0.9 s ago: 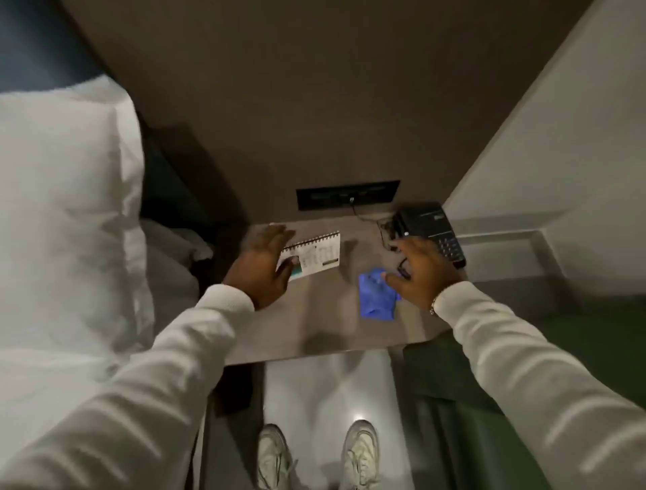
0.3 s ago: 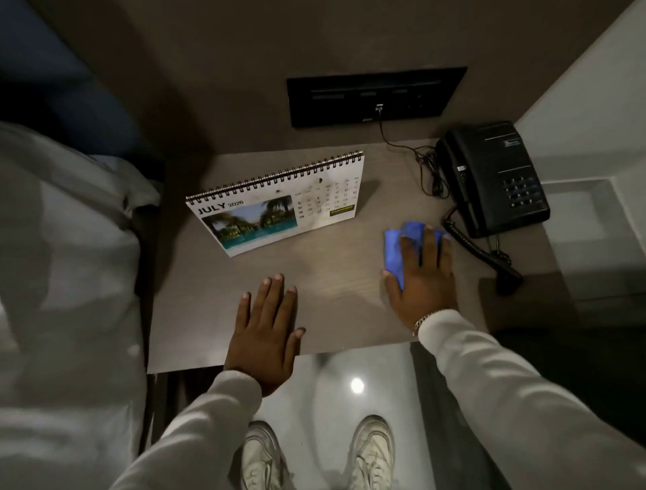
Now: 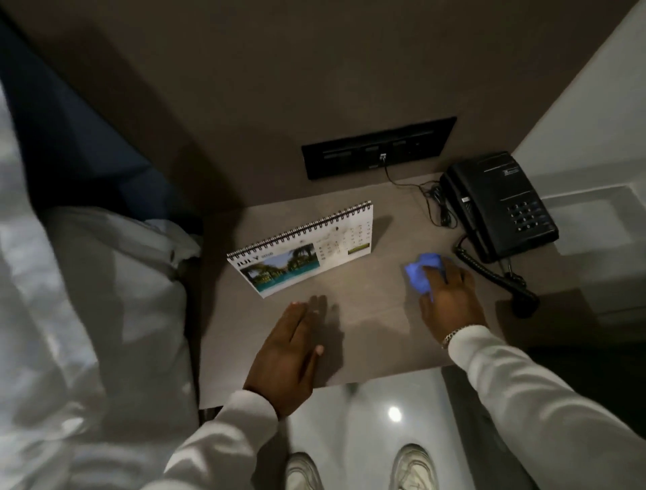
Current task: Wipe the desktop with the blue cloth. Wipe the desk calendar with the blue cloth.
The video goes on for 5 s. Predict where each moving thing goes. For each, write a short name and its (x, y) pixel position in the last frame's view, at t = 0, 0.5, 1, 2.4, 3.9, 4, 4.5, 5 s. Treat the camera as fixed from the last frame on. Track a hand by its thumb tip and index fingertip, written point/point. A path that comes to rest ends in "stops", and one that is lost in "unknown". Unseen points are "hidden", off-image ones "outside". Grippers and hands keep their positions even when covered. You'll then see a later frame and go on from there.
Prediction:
blue cloth: (426, 276) (342, 282) (302, 265) (335, 254) (312, 258) (295, 268) (288, 276) (312, 269)
left hand: (321, 348)/(315, 312) (285, 258)/(286, 201) (283, 280)/(305, 215) (280, 284)/(309, 218) stops
right hand: (429, 300)/(429, 271) (338, 295)/(352, 265) (283, 281)/(305, 256) (318, 261)/(339, 239) (289, 262)/(317, 247) (266, 276)/(296, 258) (259, 286)/(288, 265) (283, 275)/(321, 258)

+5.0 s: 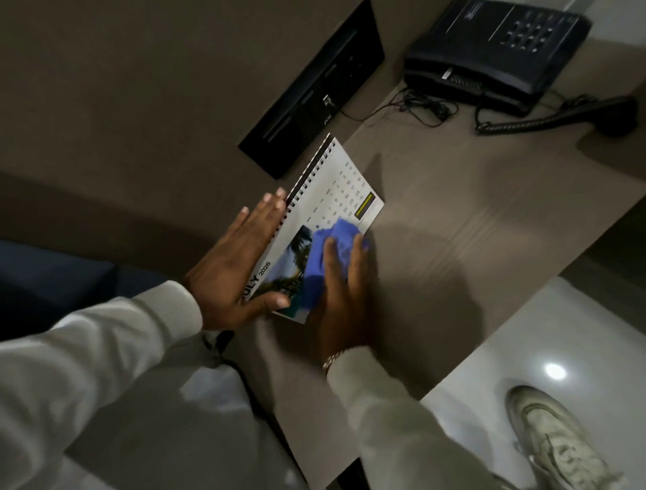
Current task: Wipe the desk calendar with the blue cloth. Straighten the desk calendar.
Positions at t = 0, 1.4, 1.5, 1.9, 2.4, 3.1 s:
blue cloth: (330, 258) (314, 298) (343, 290) (471, 198) (480, 211) (480, 211)
spiral-bound desk calendar: (312, 230) (307, 227) (309, 229) (306, 229) (303, 235) (266, 209)
left hand: (295, 292)/(285, 200) (292, 280)/(279, 198) (287, 280)/(279, 199) (282, 263)/(237, 203) (211, 302)/(244, 279) (148, 245)/(194, 223)
right hand: (307, 285)/(331, 239) (307, 317)/(312, 270) (340, 311)/(336, 261) (488, 215)/(462, 170) (359, 182)/(350, 142) (336, 174)/(308, 126)

